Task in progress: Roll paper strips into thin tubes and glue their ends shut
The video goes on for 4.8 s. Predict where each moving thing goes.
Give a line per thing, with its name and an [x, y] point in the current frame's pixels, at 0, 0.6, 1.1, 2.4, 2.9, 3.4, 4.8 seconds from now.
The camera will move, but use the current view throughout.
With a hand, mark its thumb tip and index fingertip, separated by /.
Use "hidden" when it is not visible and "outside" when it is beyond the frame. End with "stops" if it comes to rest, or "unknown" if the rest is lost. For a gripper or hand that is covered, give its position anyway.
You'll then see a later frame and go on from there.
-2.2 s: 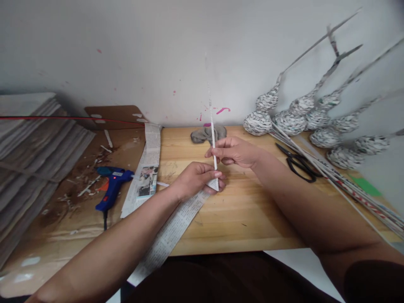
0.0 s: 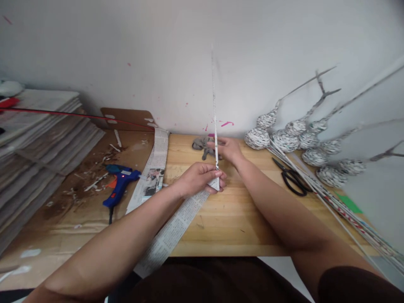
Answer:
rolled newspaper strip tube: [217, 157] [226, 158] [227, 155] [230, 152] [232, 148] [240, 142] [248, 137]
left hand: [225, 172]/[226, 178] [229, 182]/[229, 189] [230, 185]/[231, 193] [231, 186]/[230, 194] [231, 187]/[230, 196] [231, 186]/[230, 194] [232, 192]/[231, 198]

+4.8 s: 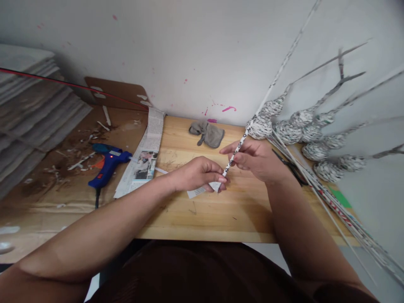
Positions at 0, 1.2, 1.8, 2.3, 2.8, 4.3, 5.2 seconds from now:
rolled newspaper strip tube: [254, 120] [139, 82] [153, 80] [186, 81] [257, 90] [301, 182] [296, 172]
left hand: [229, 180]/[227, 186] [212, 139]/[213, 143] [212, 140]/[213, 144] [224, 152]/[221, 157] [239, 195]/[234, 193] [201, 211]/[201, 204] [214, 131]/[214, 132]
right hand: [231, 155]/[228, 155] [215, 153]/[217, 160] [215, 151]/[213, 157] [237, 139]/[227, 140] [242, 158]/[230, 157] [210, 212]/[211, 197] [236, 183]/[232, 182]

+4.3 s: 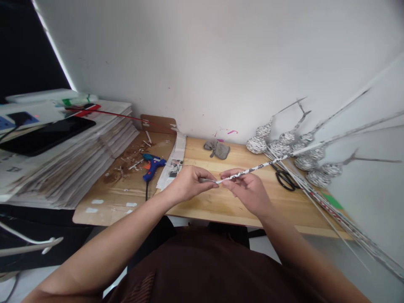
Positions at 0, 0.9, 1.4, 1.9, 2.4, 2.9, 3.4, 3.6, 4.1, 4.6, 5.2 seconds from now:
rolled newspaper strip tube: [268, 163] [279, 170] [276, 167] [244, 161] [225, 182] [213, 186] [202, 201] [201, 200] [201, 199] [197, 200] [196, 201]
left hand: [219, 185]/[217, 185] [222, 147]/[222, 148] [213, 151]/[215, 154] [198, 173]/[196, 168] [185, 173]/[184, 170] [166, 167]/[165, 169] [161, 168]/[160, 170] [161, 169]/[160, 169] [159, 171]/[157, 168] [155, 170]/[155, 167] [151, 163]/[155, 166]
right hand: [224, 181]/[224, 177] [239, 178]/[237, 178] [236, 170]/[236, 171] [202, 168]/[202, 169] [191, 177]/[187, 185] [212, 189]/[211, 183] [205, 202]/[204, 212] [206, 201]/[204, 211] [203, 203]/[203, 211] [202, 202]/[201, 212] [199, 203]/[199, 212]

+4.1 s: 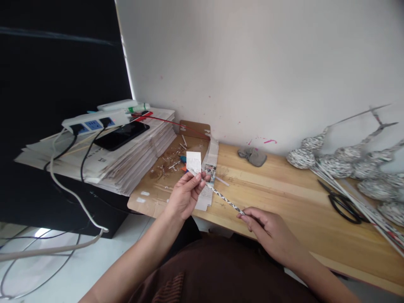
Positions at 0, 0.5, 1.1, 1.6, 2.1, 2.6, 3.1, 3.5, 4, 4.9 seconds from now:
rolled newspaper strip tube: [242, 212] [238, 212] [238, 213] [234, 206] [231, 203] [233, 213] [235, 212] [236, 212] [237, 212] [233, 219]
left hand: [201, 176]/[199, 173] [197, 174]/[197, 171] [196, 168]/[199, 171] [190, 159]/[198, 164] [189, 157]/[198, 164] [190, 159]/[199, 165] [194, 160]/[203, 167] [195, 161]/[204, 168] [195, 160]/[205, 167] [189, 161]/[200, 169]
right hand: [244, 216]/[242, 224] [243, 215]/[239, 225] [240, 216]/[237, 225] [233, 211]/[235, 218] [228, 202]/[228, 211] [225, 201]/[224, 216] [223, 200]/[223, 209] [222, 198]/[223, 207] [221, 195]/[221, 207] [211, 201]/[212, 200]

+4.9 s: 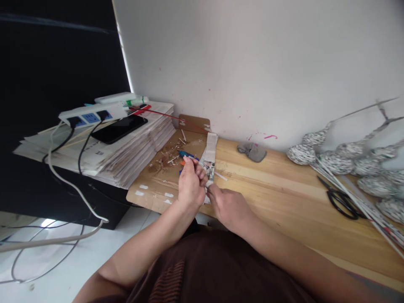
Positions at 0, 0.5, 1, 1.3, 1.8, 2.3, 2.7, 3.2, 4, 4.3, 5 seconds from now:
rolled newspaper strip tube: [230, 212] [233, 211] [235, 211] [235, 214] [237, 213] [235, 217] [236, 212] [235, 208] [238, 214] [239, 218] [238, 214]
left hand: [186, 155]/[197, 163] [194, 157]/[202, 162] [194, 158]/[201, 163] [197, 160]/[203, 164] [199, 161]/[205, 165] [188, 154]/[197, 159] [188, 157]/[196, 162] [191, 158]/[199, 163] [193, 160]/[198, 165] [193, 159]/[198, 166] [189, 161]/[194, 166]
right hand: [209, 195]/[210, 194] [212, 187]/[211, 192] [208, 178]/[210, 187] [207, 176]/[207, 184] [206, 177]/[208, 181] [211, 185]/[207, 198] [213, 187]/[209, 198] [215, 190]/[216, 196] [217, 188]/[211, 202] [217, 190]/[211, 202] [215, 188]/[210, 200]

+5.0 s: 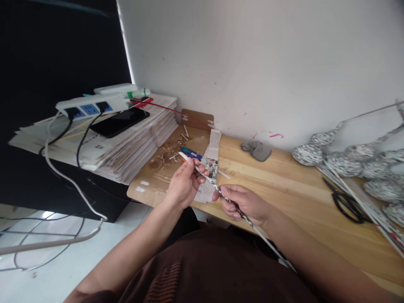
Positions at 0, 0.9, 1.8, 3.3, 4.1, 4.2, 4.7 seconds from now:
rolled newspaper strip tube: [244, 216] [234, 213] [230, 211] [218, 204] stops
left hand: [194, 158]/[198, 164] [191, 160]/[195, 164] [189, 161]/[194, 164] [183, 161]/[187, 165] stops
right hand: [220, 188]/[214, 200] [212, 185]/[209, 197] [206, 180]/[205, 193] [198, 176]/[193, 190] [198, 180]/[199, 191] stops

